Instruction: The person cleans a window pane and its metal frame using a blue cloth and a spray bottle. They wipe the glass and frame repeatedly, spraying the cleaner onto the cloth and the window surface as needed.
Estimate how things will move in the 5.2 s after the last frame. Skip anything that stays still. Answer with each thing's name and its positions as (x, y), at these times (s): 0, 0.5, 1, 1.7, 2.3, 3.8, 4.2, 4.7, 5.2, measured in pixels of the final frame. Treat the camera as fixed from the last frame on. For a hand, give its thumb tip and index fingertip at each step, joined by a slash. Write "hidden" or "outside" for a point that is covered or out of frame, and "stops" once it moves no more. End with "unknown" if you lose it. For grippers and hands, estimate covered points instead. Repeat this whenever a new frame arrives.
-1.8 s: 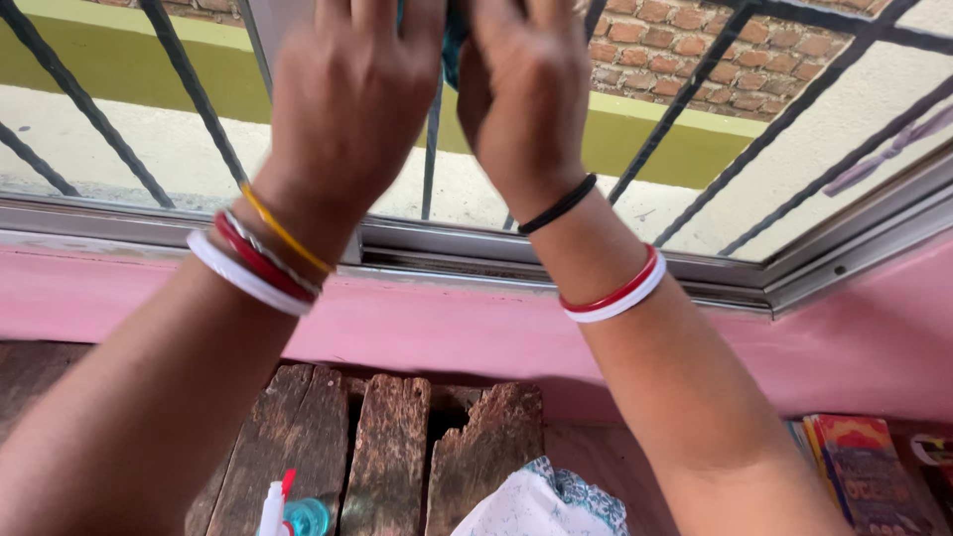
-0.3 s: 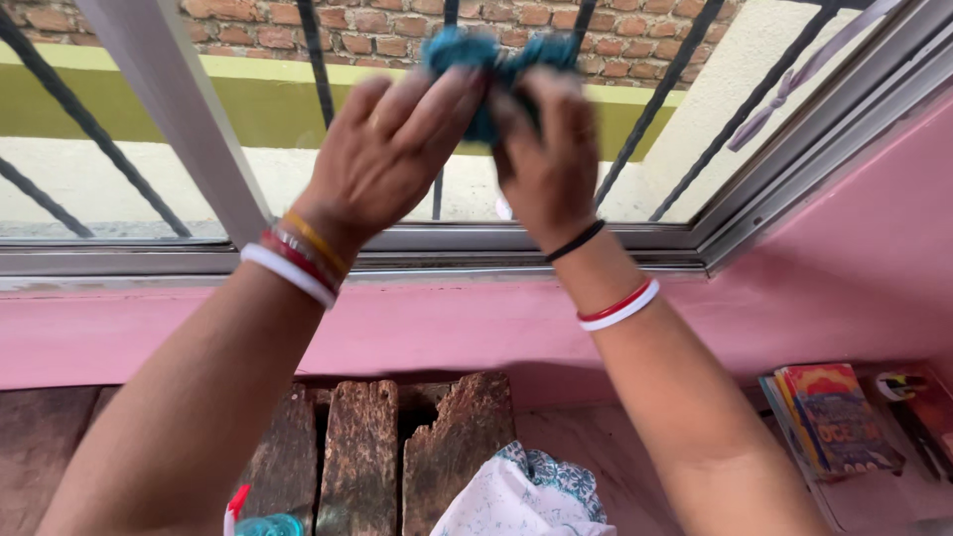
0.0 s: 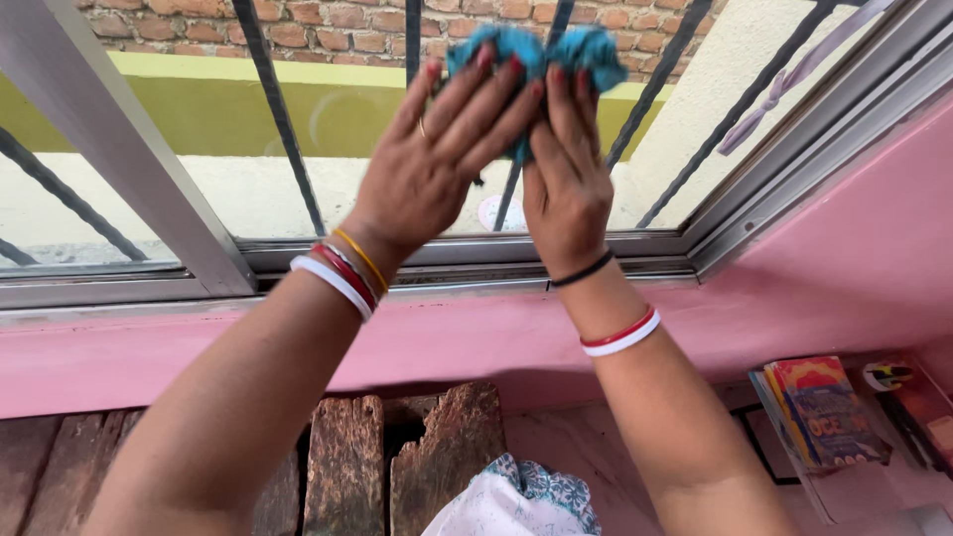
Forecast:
blue cloth: (533, 67) (577, 52) (596, 177) (784, 81) (850, 58) (693, 226) (734, 106) (646, 156) (592, 187)
left hand: (465, 140)/(530, 89) (521, 111)/(578, 62) (550, 221)/(607, 181) (716, 151)/(790, 86) (808, 82)/(868, 27) (665, 261)/(697, 233) (681, 167)/(739, 123) (603, 198)/(653, 166) (551, 229)/(597, 189)
right hand: (541, 139)/(528, 102) (593, 119)/(577, 84) (571, 229)/(597, 186) (747, 142)/(782, 102) (829, 76)/(876, 35) (675, 266)/(677, 251) (670, 185)/(711, 140) (607, 216)/(641, 174) (575, 241)/(597, 197)

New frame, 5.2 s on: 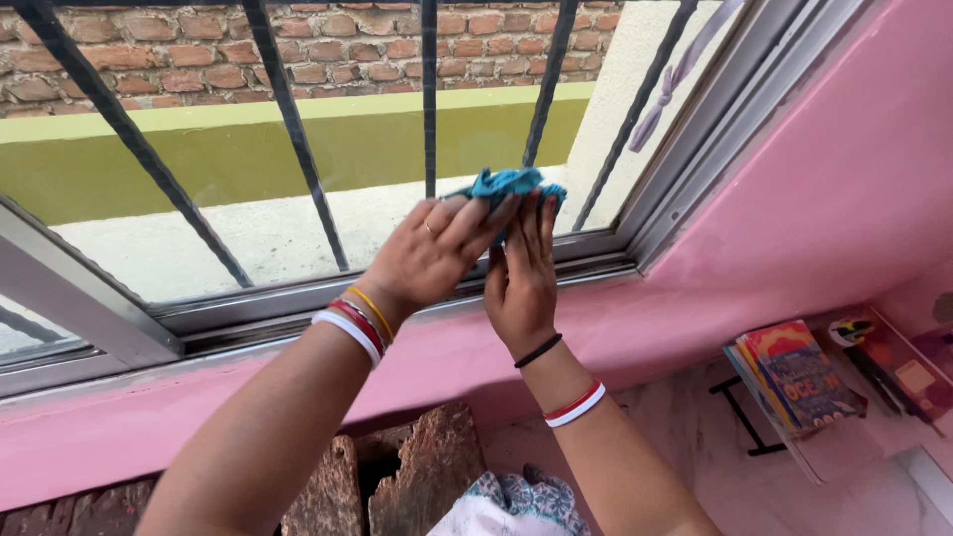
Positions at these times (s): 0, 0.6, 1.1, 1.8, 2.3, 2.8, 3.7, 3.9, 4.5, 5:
blue cloth: (506, 192) (437, 79) (405, 226) (309, 251) outside (232, 143) (388, 3) outside (526, 21) outside
left hand: (471, 239)/(507, 194) (408, 137)/(434, 73) (367, 266)/(396, 220) (257, 294)/(298, 249) (59, 2)/outside (173, 202)/(198, 142) (342, 92)/(369, 33) outside (475, 105)/(527, 35) (682, 5)/outside
right hand: (502, 248)/(514, 201) (446, 150)/(449, 108) (417, 261)/(411, 237) (319, 292)/(310, 279) (163, 37)/outside (265, 192)/(242, 185) (399, 99)/(382, 40) outside (530, 111)/(526, 43) (710, 8)/outside

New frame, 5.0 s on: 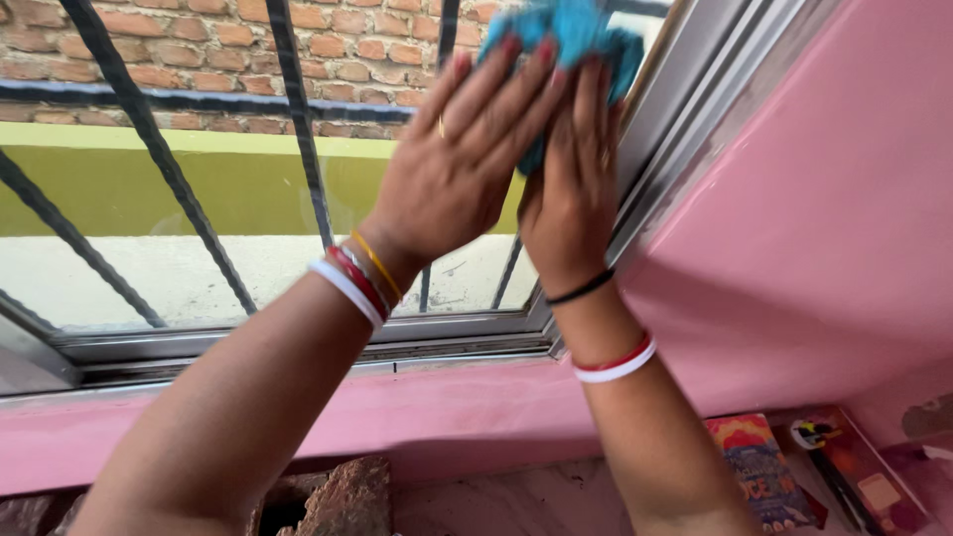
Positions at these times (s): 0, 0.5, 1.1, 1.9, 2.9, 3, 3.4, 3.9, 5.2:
blue cloth: (566, 52) outside (567, 150) (437, 28) outside outside outside outside outside
left hand: (504, 142)/(551, 76) (471, 80)/(532, 9) (520, 209)/(573, 162) (453, 126)/(417, 46) (398, 109)/(349, 26) (381, 40)/outside (108, 34)/outside outside outside
right hand: (548, 138)/(563, 81) (547, 91)/(556, 13) (546, 222)/(574, 161) (430, 147)/(445, 34) (357, 105)/outside (317, 38)/outside outside outside outside

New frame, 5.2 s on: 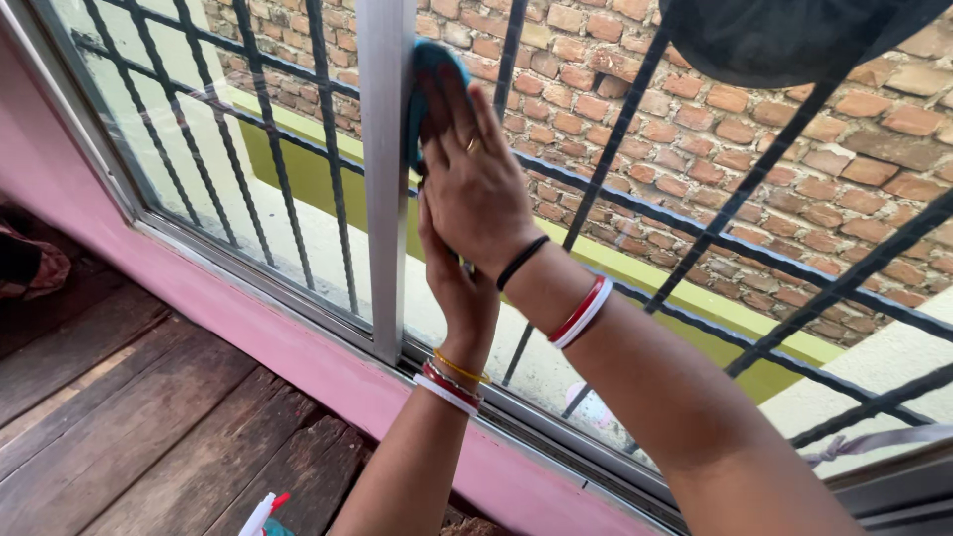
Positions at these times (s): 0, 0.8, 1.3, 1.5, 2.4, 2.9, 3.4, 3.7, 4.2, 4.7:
blue cloth: (432, 89) (425, 214) (441, 316) (485, 246) (586, 275) (646, 275) (637, 235) (740, 246) (521, 236) (555, 205)
left hand: (499, 230)/(421, 193) (437, 311)/(427, 277) (500, 378)/(462, 345) (523, 324)/(486, 286) (587, 286)/(586, 238) (657, 282)/(613, 251) (681, 233)/(634, 192) (770, 302)/(786, 265) (546, 235)/(511, 216) (583, 212)/(554, 179)
right hand: (422, 172)/(435, 125) (424, 272)/(424, 229) (462, 346)/(439, 314) (496, 283)/(482, 236) (597, 307)/(608, 237) (804, 354)/(811, 320) (793, 349)/(782, 313) (783, 346)/(776, 322) (761, 349)/(744, 318) (752, 357)/(728, 315)

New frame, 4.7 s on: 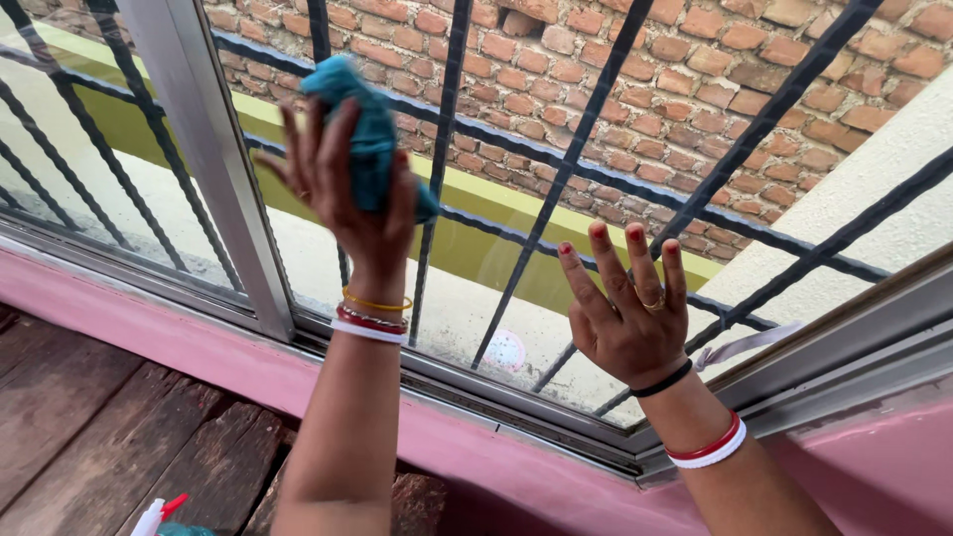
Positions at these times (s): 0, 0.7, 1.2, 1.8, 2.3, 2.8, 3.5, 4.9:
blue cloth: (362, 141) (297, 54) (307, 223) (404, 154) (647, 133) (507, 87) (687, 193) (803, 300)
left hand: (398, 148)/(352, 108) (327, 50)/(257, 8) (322, 222)/(279, 210) (451, 179)/(416, 133) (664, 214)/(656, 136) (542, 122)/(503, 59) (679, 259)/(720, 207) (729, 316)/(813, 308)
right hand: (588, 286)/(561, 246) (507, 262)/(482, 224) (511, 262)/(487, 225) (540, 284)/(519, 263) (673, 309)/(673, 269) (758, 347)/(781, 301) (798, 376)/(825, 329) (773, 337)/(810, 323)

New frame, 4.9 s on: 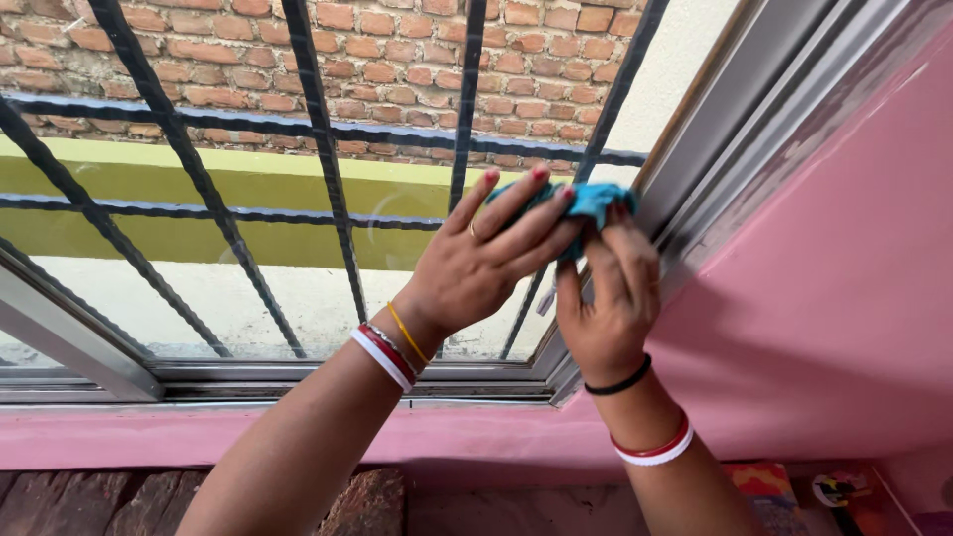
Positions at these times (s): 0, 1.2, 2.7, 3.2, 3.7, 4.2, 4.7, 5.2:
blue cloth: (578, 208) (377, 252) (216, 330) (40, 225) (68, 257) (11, 273) (81, 345) (104, 357)
left hand: (526, 240)/(584, 214) (359, 276)/(397, 238) (229, 359)/(222, 320) (71, 254)/(51, 216) (128, 291)/(87, 256) (103, 302)/(13, 285) (134, 369)/(95, 343) (136, 374)/(107, 357)
right hand: (569, 249)/(586, 227) (407, 283)/(402, 242) (276, 355)/(242, 322) (125, 270)/(73, 223) (129, 297)/(92, 254) (74, 318)/(29, 279) (150, 368)/(105, 339) (165, 380)/(137, 361)

